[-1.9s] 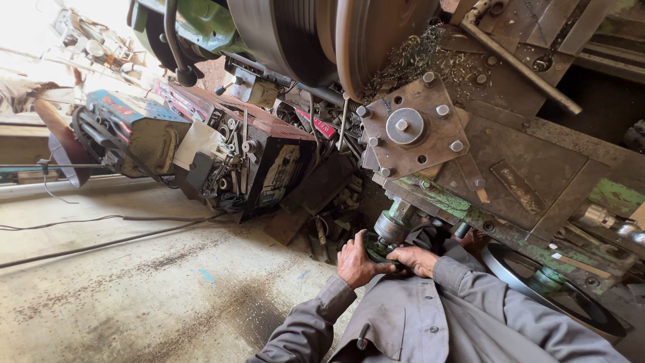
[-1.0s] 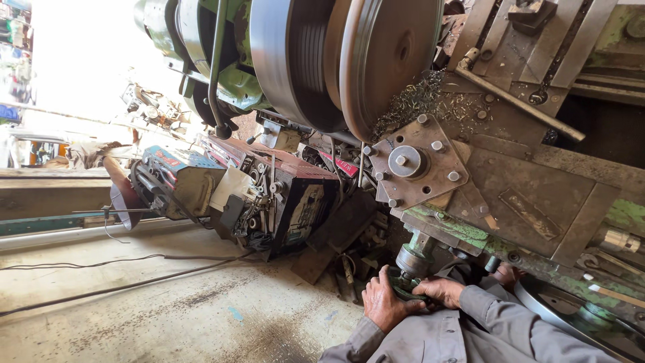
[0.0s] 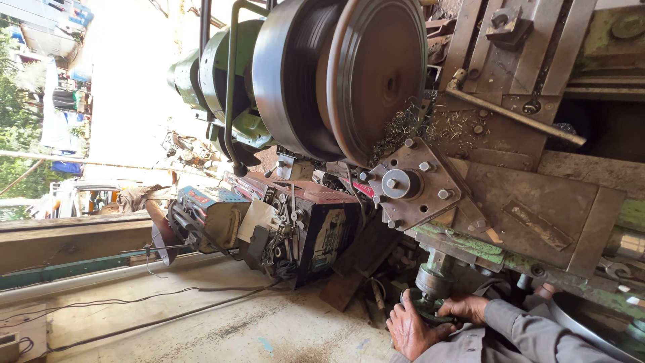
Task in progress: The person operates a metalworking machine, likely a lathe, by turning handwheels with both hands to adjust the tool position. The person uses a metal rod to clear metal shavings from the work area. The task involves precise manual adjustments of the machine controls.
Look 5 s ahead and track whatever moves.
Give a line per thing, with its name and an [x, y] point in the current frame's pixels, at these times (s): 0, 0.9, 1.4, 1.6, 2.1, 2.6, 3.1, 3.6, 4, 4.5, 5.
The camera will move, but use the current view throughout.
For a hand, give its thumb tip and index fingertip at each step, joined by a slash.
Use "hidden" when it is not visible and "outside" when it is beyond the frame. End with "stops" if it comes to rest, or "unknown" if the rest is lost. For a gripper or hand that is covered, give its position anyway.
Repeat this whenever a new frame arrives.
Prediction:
left hand: [453, 333]/[403, 290] [420, 329]/[418, 299] [426, 329]/[419, 297] [429, 331]/[416, 301] [436, 335]/[413, 308] [442, 337]/[417, 307] [445, 340]/[420, 308] [448, 343]/[426, 306] [448, 342]/[424, 310] [430, 335]/[427, 312] [437, 339]/[425, 317]

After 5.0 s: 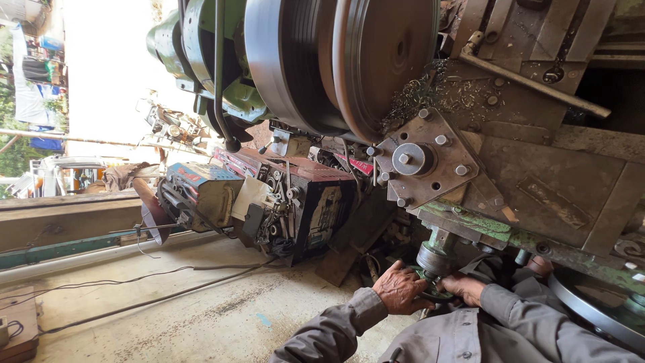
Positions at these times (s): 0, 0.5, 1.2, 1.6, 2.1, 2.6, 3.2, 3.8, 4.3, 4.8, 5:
left hand: [433, 311]/[421, 290] [438, 314]/[422, 294] [443, 313]/[425, 296] [447, 313]/[429, 293] [448, 312]/[427, 292] [444, 307]/[430, 293] [438, 297]/[432, 291] [441, 294]/[433, 291] [454, 302]/[447, 301] [448, 303]/[440, 295] [430, 304]/[417, 282]
right hand: [432, 287]/[431, 288] [431, 286]/[432, 284] [434, 282]/[430, 286] [435, 278]/[431, 282] [432, 275]/[428, 278] [426, 272]/[423, 277] [423, 280]/[426, 283] [427, 278]/[423, 278] [448, 277]/[444, 284] [445, 281]/[442, 291] [440, 283]/[439, 301]

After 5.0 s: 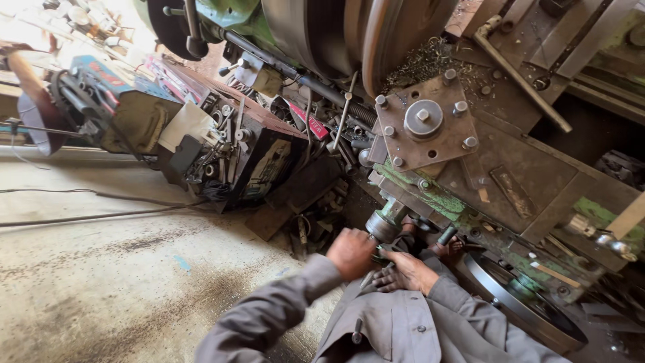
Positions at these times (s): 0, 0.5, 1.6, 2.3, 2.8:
left hand: [374, 269]/[365, 249] [364, 259]/[362, 231] [379, 267]/[359, 237] [390, 268]/[360, 241] [393, 271]/[362, 248]
right hand: [382, 252]/[377, 267] [381, 255]/[377, 253] stops

